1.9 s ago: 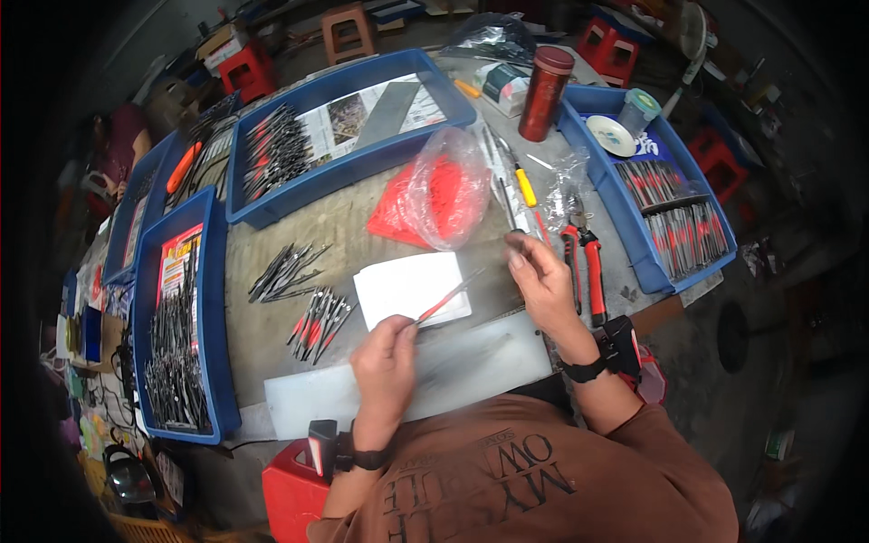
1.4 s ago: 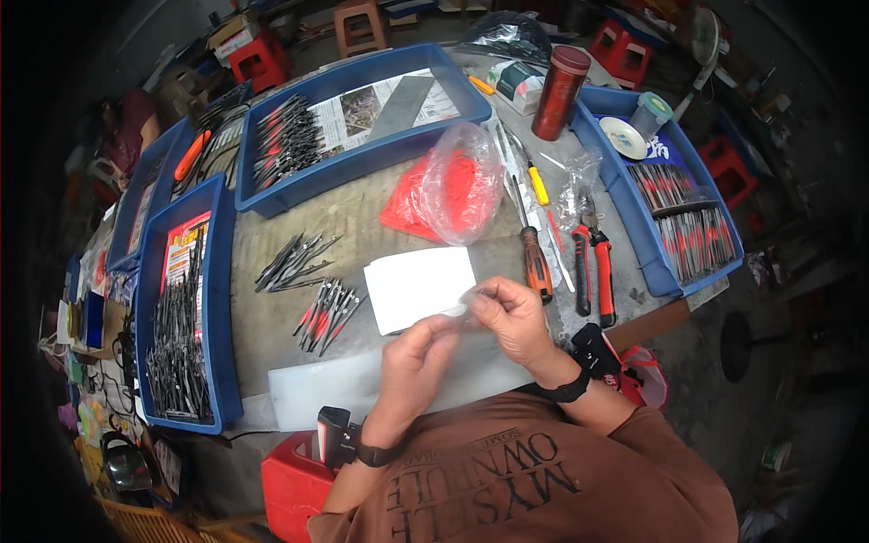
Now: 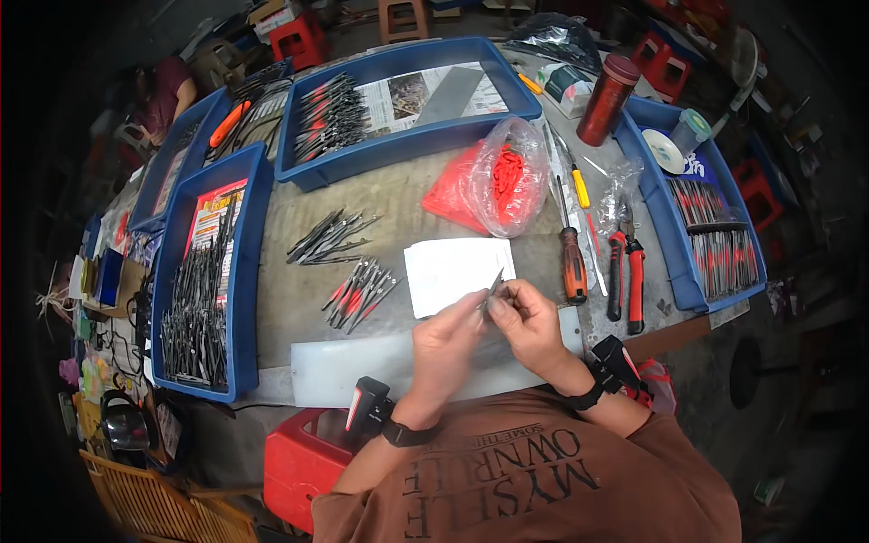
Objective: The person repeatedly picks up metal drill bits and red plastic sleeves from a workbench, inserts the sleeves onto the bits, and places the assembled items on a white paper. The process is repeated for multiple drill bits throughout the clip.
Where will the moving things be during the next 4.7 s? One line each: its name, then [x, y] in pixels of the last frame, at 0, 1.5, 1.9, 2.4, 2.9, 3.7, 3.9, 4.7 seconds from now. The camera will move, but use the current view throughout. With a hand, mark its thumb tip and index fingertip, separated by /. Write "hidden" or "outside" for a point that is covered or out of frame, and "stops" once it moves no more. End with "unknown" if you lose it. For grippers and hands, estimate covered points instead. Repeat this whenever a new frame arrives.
metal bit with red sleeve: [487, 300] [496, 291] [501, 300] [415, 280] hidden hidden hidden hidden
slim metal bit: hidden hidden hidden hidden hidden [361, 254] [446, 283] [441, 286]
left hand: [481, 315]/[480, 290] [487, 307]/[492, 282] [488, 316]/[501, 295] [407, 307]/[409, 286] [346, 288]/[345, 277] [356, 270]/[354, 268] [446, 299]/[443, 282] [450, 305]/[447, 308]
right hand: [495, 298]/[492, 298] [506, 281]/[505, 282] [516, 287]/[515, 286] [515, 281]/[507, 283] [522, 284]/[514, 290] [514, 296]/[507, 296] [476, 322]/[472, 315] [511, 188]/[518, 188]

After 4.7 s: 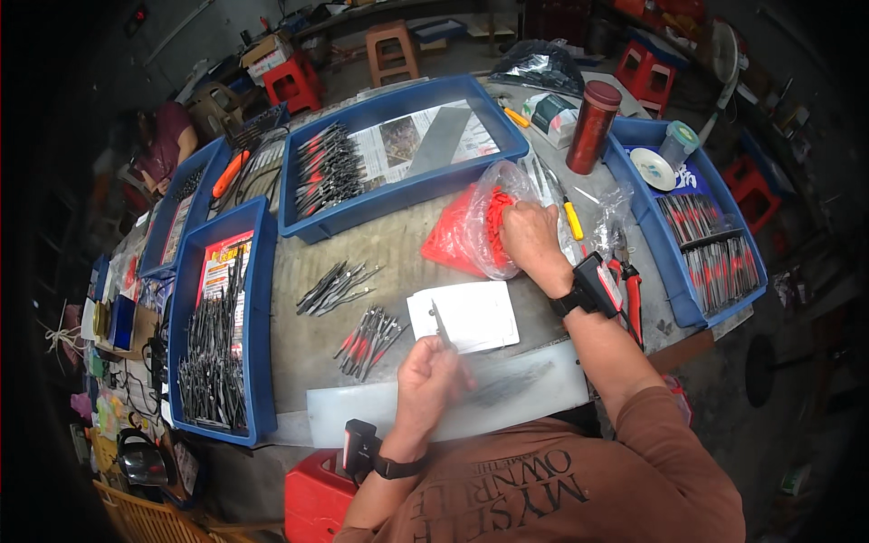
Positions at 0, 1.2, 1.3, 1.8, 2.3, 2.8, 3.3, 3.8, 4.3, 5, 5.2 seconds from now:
orange and black screwdriver: [564, 271] [564, 271] [564, 271] [564, 271] [564, 271] [564, 271] [564, 271] [564, 271] [572, 261] [551, 274] [495, 274]
slim metal bit: [443, 333] [464, 318] [464, 318] [458, 320] [460, 321] [461, 323] [473, 322] stops
red plastic sleeve: hidden [481, 347] [479, 348] [471, 349] [467, 325] [466, 326] [476, 327] [474, 332] [470, 322] stops
left hand: [452, 350]/[450, 352] [460, 349]/[462, 334] [459, 348]/[460, 333] [457, 347]/[457, 334] [466, 351]/[464, 320] [469, 352]/[466, 321] [476, 357]/[464, 317] [464, 355]/[460, 344] [449, 336]/[451, 329] [453, 338]/[456, 335] [452, 338]/[457, 335]
right hand: [506, 227]/[513, 226] [494, 344]/[492, 344] [492, 346]/[490, 345] [484, 350]/[484, 341] [472, 333]/[471, 340] [469, 335]/[471, 344] [472, 338]/[470, 346] [503, 310]/[507, 297] [566, 269]/[576, 252] [479, 273]/[496, 267] [459, 273]/[478, 270]

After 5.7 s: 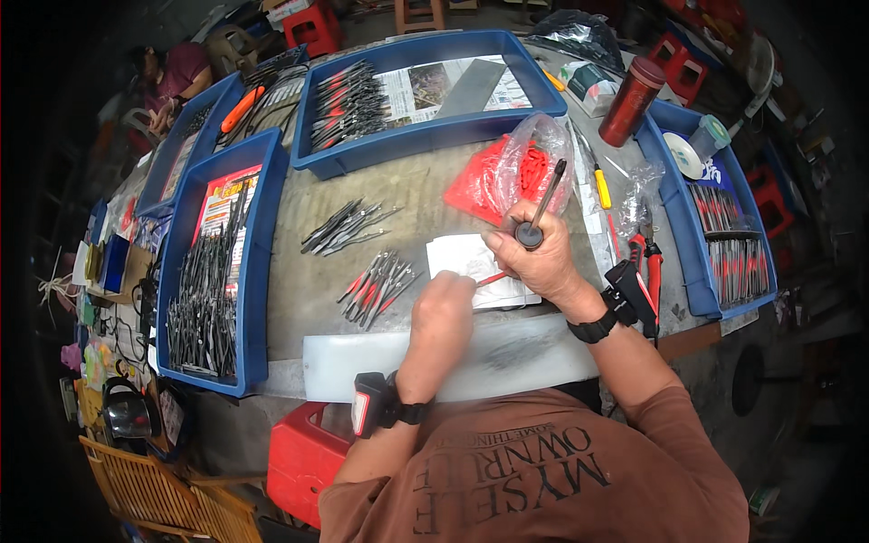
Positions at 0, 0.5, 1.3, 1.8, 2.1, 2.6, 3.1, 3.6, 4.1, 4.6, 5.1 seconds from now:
orange and black screwdriver: [530, 235] [499, 243] [604, 226] [595, 241] stops
slim metal bit: [492, 280] [478, 285] [501, 274] [499, 273] [512, 278] [518, 297] [518, 300] [510, 291] [502, 289] [508, 290] [510, 287]
left hand: [467, 292]/[468, 288] [465, 293]/[470, 292] [464, 292]/[466, 288] [458, 293]/[462, 290] [470, 303]/[471, 296] [505, 316]/[503, 300] [503, 317]/[502, 304] [498, 310]/[501, 288] [494, 308]/[495, 285] [497, 307]/[501, 284] [498, 309]/[503, 286]
right hand: [487, 236]/[504, 237] [455, 245]/[474, 245] [590, 242]/[600, 208] [587, 253]/[606, 228] [586, 246]/[580, 234] [532, 274]/[526, 277] [531, 278]/[524, 284] [522, 271]/[516, 274] [505, 297]/[503, 292] [511, 289]/[509, 296] [522, 283]/[518, 272]

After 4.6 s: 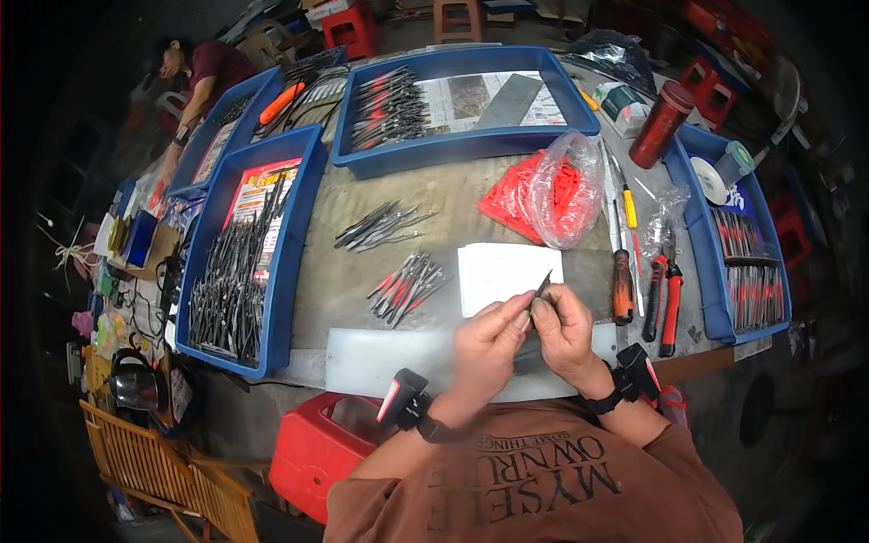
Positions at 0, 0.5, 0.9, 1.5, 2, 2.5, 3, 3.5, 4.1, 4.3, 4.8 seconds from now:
slim metal bit: hidden hidden hidden hidden hidden hidden [393, 252] [467, 302] [486, 310] [485, 309] [484, 282]
left hand: [523, 315]/[528, 292] [523, 316]/[530, 295] [529, 324]/[545, 307] [515, 326]/[528, 308] [402, 288]/[400, 282] [382, 251]/[385, 244] [382, 267]/[380, 256] [463, 321]/[465, 315] [480, 331]/[480, 330] [481, 330]/[481, 329] [486, 310]/[488, 297]
right hand: [537, 298]/[535, 305] [549, 293]/[545, 283] [563, 297]/[559, 287] [553, 297]/[546, 295] [559, 296]/[549, 297] [562, 299]/[554, 300] [587, 248]/[583, 246] [563, 200]/[564, 200] [563, 196]/[560, 192] [564, 199]/[561, 197] [575, 224]/[565, 228]

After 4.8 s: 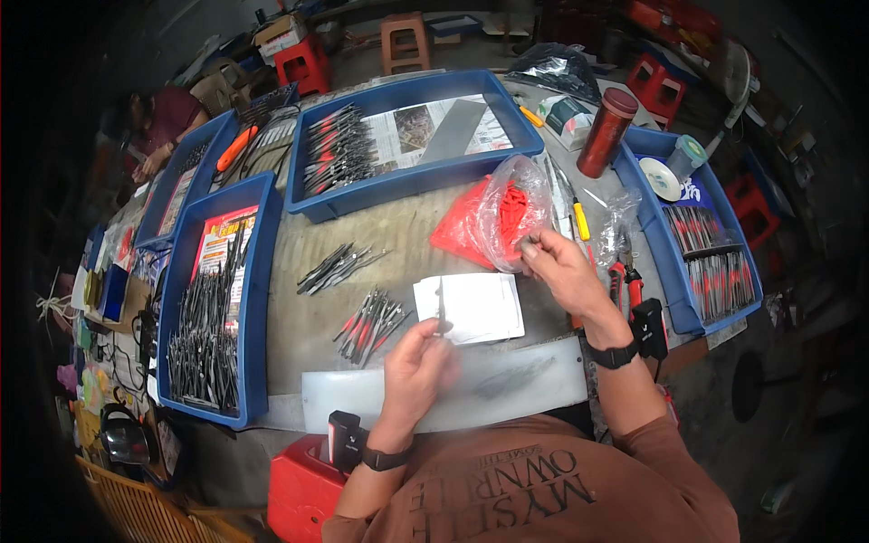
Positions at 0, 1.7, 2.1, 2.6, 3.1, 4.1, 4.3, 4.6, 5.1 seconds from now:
orange and black screwdriver: [572, 274] [572, 274] [572, 274] [572, 274] [576, 264] [537, 244] [532, 261] [569, 255] [523, 262]
slim metal bit: [441, 315] [470, 312] [473, 313] [487, 313] [482, 309] stops
left hand: [446, 342]/[447, 329] [476, 350]/[477, 315] [477, 349]/[478, 318] [488, 356]/[479, 317] [459, 343]/[459, 332] [455, 324]/[457, 320] stops
right hand: [524, 247]/[514, 251] [478, 333]/[479, 340] [479, 336]/[484, 341] [488, 334]/[480, 333] [556, 281]/[567, 266] [519, 250]/[521, 232] [506, 251]/[522, 255] [506, 244]/[516, 250] [486, 257]/[500, 262]

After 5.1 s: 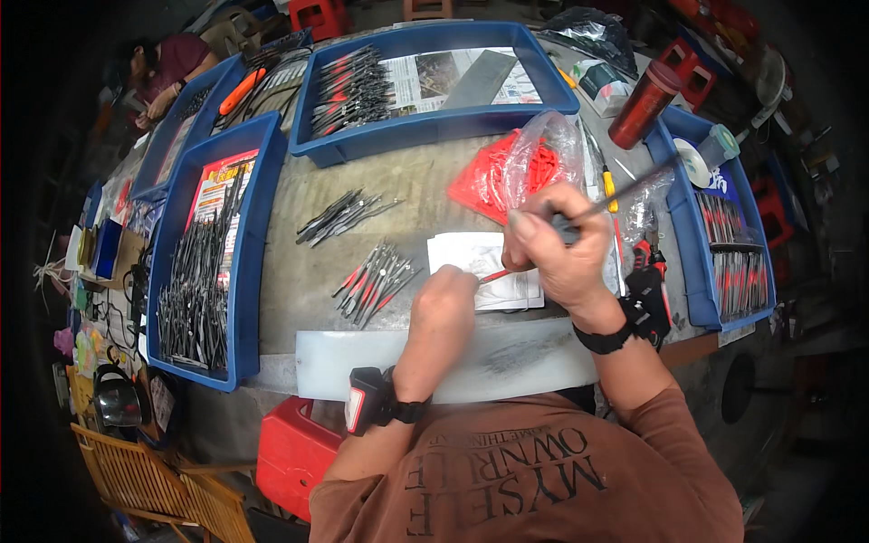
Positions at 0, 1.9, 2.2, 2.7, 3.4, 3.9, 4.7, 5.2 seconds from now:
orange and black screwdriver: [565, 228] [597, 245] [603, 248] stops
slim metal bit: [496, 276] [502, 272] [524, 280] [525, 308] [520, 298] [511, 297] stops
red plastic sleeve: [490, 278] [490, 278] [509, 288] hidden hidden hidden hidden hidden
left hand: [469, 290]/[470, 285] [461, 292]/[464, 289] [474, 306]/[475, 300] [507, 327]/[508, 312] [507, 318]/[511, 296] [500, 314]/[503, 290] stops
right hand: [518, 218]/[533, 224] [593, 251]/[611, 230] [581, 260]/[573, 247] [533, 288]/[527, 291] [527, 284]/[522, 290] [518, 299]/[512, 293] [513, 296]/[515, 304] [526, 287]/[518, 284]

